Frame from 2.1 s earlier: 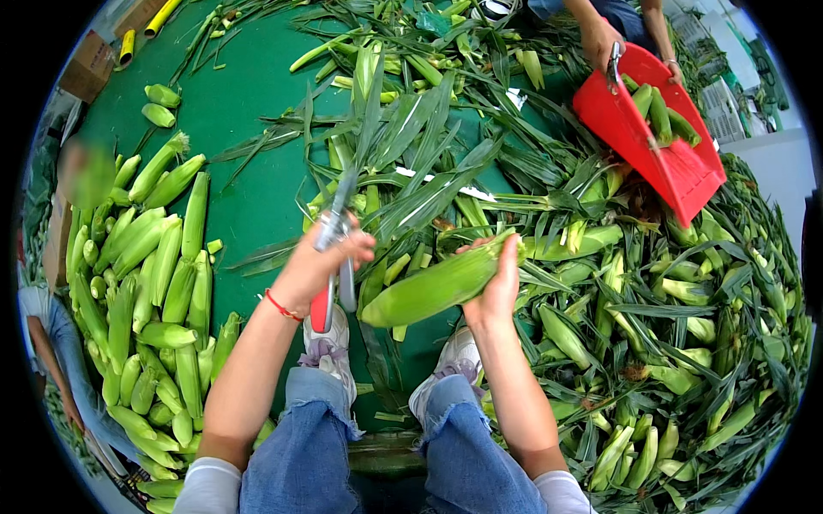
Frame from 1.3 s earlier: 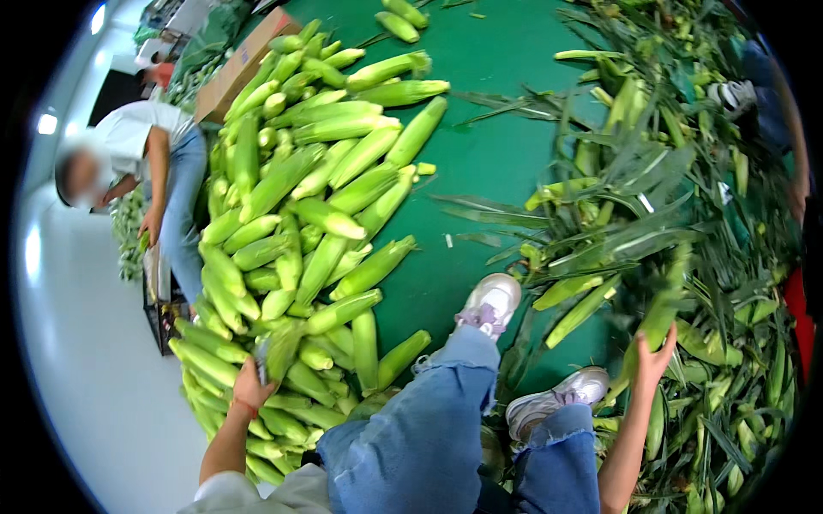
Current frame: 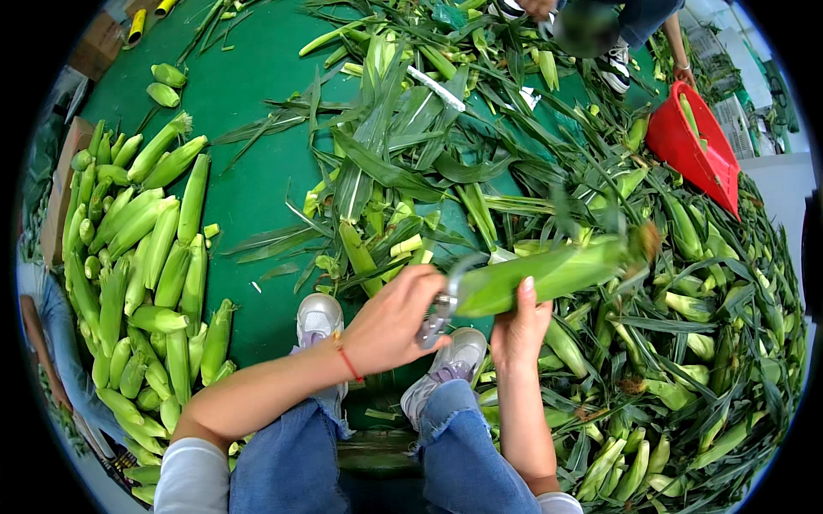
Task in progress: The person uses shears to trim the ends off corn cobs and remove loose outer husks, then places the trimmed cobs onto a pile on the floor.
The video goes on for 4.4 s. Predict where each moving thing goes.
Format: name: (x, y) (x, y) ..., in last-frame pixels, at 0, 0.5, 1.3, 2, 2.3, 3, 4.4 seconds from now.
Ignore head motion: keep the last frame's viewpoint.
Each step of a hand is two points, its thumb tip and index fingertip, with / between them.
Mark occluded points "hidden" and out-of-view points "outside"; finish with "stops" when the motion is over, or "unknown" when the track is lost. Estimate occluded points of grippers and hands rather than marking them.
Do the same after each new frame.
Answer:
red-handled shears: (438, 315) (361, 256) (409, 299) (404, 255) (398, 249) (403, 251) (191, 352)
green corn cob: (538, 278) (515, 279) (489, 311) (460, 300) (446, 294) (470, 273) hidden
left hand: (450, 333)/(443, 279) (392, 267)/(374, 226) (406, 324)/(416, 279) (441, 279)/(429, 222) (426, 271)/(422, 228) (441, 266)/(432, 229) (190, 376)/(182, 342)
right hand: (526, 280)/(532, 264) (551, 266)/(509, 253) (483, 312)/(491, 285) (438, 325)/(468, 274) (420, 323)/(456, 272) (457, 270)/(475, 228) (528, 413)/(537, 384)

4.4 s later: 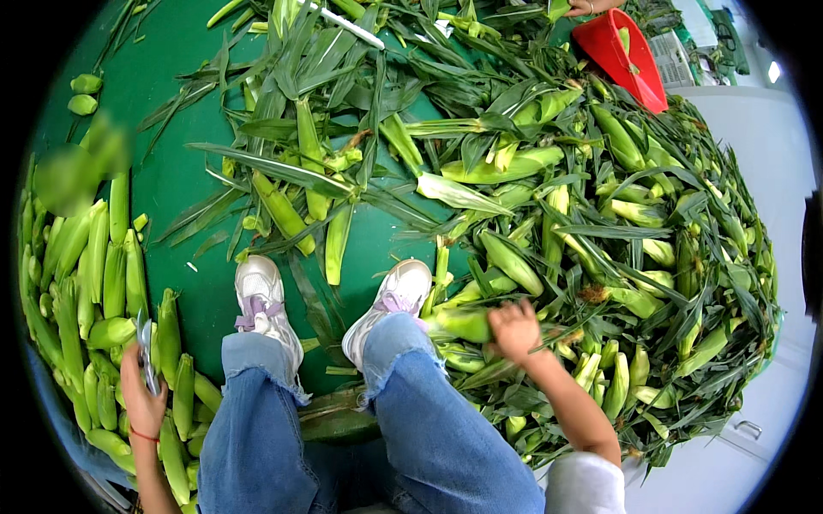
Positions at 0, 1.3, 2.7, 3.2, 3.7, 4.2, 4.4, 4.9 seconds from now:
red-handled shears: (147, 353) (357, 274) (311, 244) (324, 261) (265, 231) (281, 241) (275, 247) (296, 262)
green corn cob: (468, 325) (465, 197) (416, 220) (407, 212) hidden hidden hidden hidden
left hand: (152, 380)/(135, 346) (379, 274)/(385, 248) (334, 262)/(331, 228) (357, 300)/(335, 247) (294, 233)/(275, 215) (298, 236)/(287, 213) (288, 242)/(291, 221) (308, 273)/(312, 238)
right hand: (491, 342)/(493, 310) (498, 196)/(490, 167) (467, 187)/(419, 177) (454, 188)/(424, 175) unknown

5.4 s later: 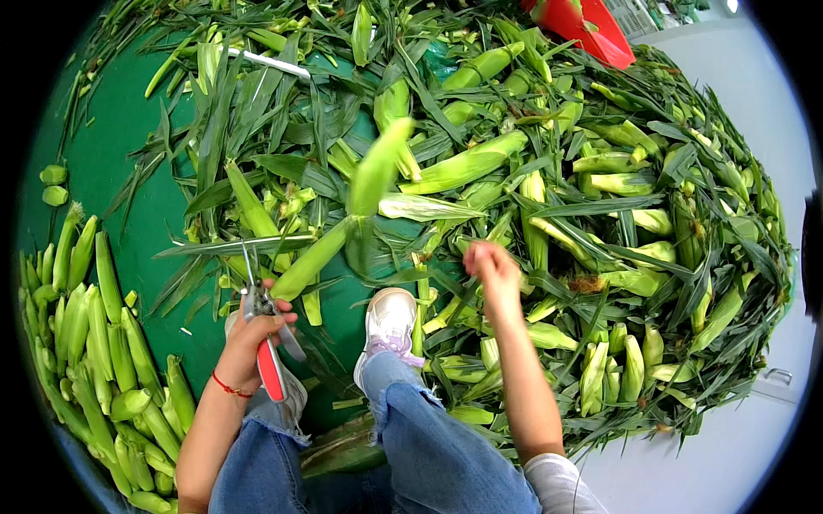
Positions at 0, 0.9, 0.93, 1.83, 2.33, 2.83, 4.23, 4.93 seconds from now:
red-handled shears: (261, 315) (255, 308) (250, 306) (269, 312) (314, 333) (315, 313) (329, 310) (306, 263)
green corn cob: hidden (427, 262) (418, 258) (365, 228) (434, 228) (415, 200) (395, 228) (371, 268)
left hand: (274, 318)/(270, 285) (275, 320)/(267, 272) (272, 319)/(261, 268) (297, 339)/(292, 285) (329, 351)/(332, 298) (334, 336)/(321, 270) (353, 342)/(330, 252) (299, 273)/(297, 217)
right hand: (472, 254)/(470, 246) (469, 250)/(459, 251) (457, 246)/(447, 246) (380, 263)/(376, 232) (448, 215)/(445, 200) (419, 195)/(433, 173) (402, 215)/(400, 199) (384, 261)/(393, 238)

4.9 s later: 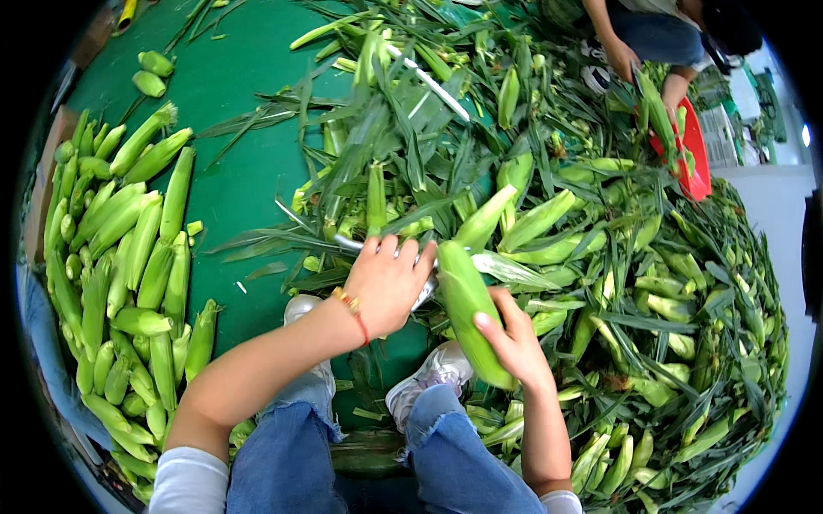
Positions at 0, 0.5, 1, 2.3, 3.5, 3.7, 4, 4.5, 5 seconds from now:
red-handled shears: (419, 285) (219, 303) hidden (404, 358) (324, 295) (324, 295) (369, 330) (386, 335) (379, 309)
green corn cob: (472, 312) (266, 277) hidden hidden hidden hidden hidden hidden hidden
green corn cob: hidden (516, 364) (484, 324) (495, 308) hidden hidden hidden hidden hidden
green corn cob: (543, 321) (543, 321) (543, 321) (543, 321) (543, 321) (543, 321) (543, 321) (552, 316) (500, 306)
left hand: (407, 291)/(429, 244) (240, 338)/(216, 275) (196, 490)/(171, 468) (414, 386)/(413, 346) (344, 302)/(333, 273) (339, 297)/(341, 270) (375, 336)/(391, 299) (396, 357)/(404, 306) (408, 343)/(406, 293)
right hand: (492, 312)/(495, 294) (464, 361)/(454, 346) (495, 356)/(512, 326) (554, 281)/(522, 269) (700, 269)/(621, 245) (573, 394)/(552, 384) (503, 373)/(501, 363) (546, 305)/(540, 307) (460, 317)/(445, 300)

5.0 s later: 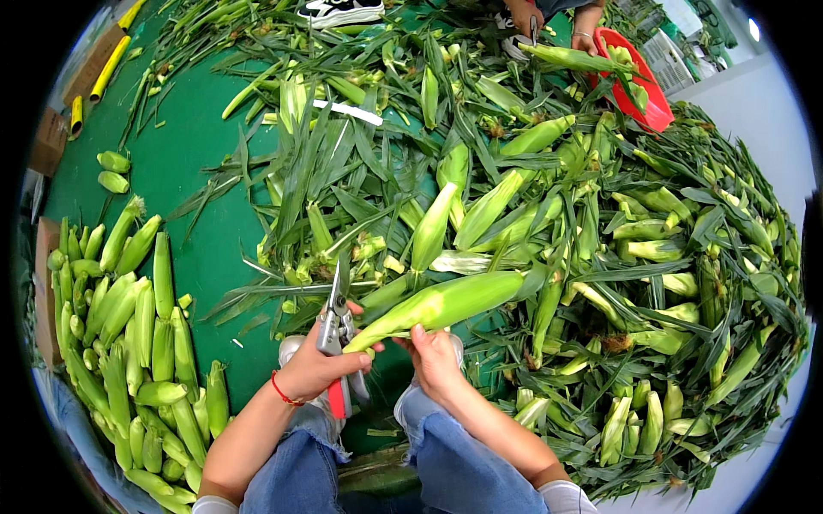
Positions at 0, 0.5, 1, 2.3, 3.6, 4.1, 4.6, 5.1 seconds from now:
red-handled shears: (334, 334) (339, 350) (372, 362) (372, 328) (320, 309) (373, 334) (311, 282) (325, 287)
green corn cob: (446, 303) (505, 244) (462, 291) (430, 295) (458, 313) (416, 302) (373, 301) (362, 314)
left hand: (366, 358)/(358, 313) (360, 375)/(341, 312) (390, 367)/(396, 340) (387, 356)/(362, 292) (329, 329)/(323, 288) (381, 357)/(374, 285) (345, 291)/(329, 246) (344, 310)/(338, 279)
right hand: (418, 322)/(405, 310) (574, 246)/(552, 226) (542, 258)/(517, 247) (457, 261)/(416, 262) (483, 315)/(456, 282) (448, 264)/(405, 289) (386, 332)/(397, 279) (391, 334)/(404, 289)

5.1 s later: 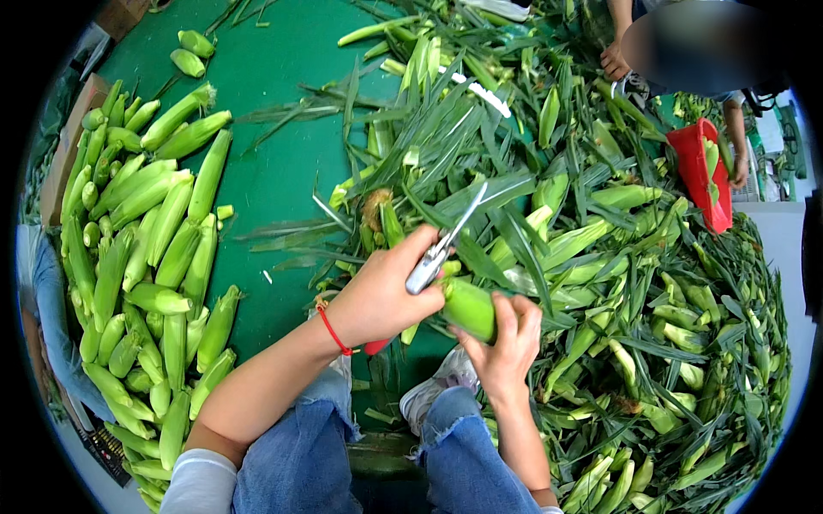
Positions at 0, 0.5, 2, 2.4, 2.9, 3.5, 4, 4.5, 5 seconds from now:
red-handled shears: (428, 266) (453, 278) hidden hidden (422, 343) (432, 328) (435, 341) (466, 333) (429, 314)
green corn cob: (471, 310) (488, 304) hidden hidden hidden hidden hidden hidden hidden
green corn cob: hidden hidden (492, 432) (547, 373) (480, 319) (581, 301) (545, 319) (544, 316) (557, 328)
left hand: (441, 296)/(443, 263) (467, 310)/(475, 260) (176, 428)/(161, 392) (162, 416)/(141, 388) (447, 357)/(451, 338) (460, 350)/(458, 311) (454, 360)/(460, 321) (474, 364)/(474, 317) (450, 336)/(464, 295)
right hand: (457, 332)/(497, 296) (479, 303)/(492, 269) (505, 423)/(511, 410) (526, 393)/(556, 371) (497, 352)/(508, 325) (593, 321)/(569, 277) (567, 322)/(562, 304) (576, 318)/(548, 291) (587, 315)/(572, 275)

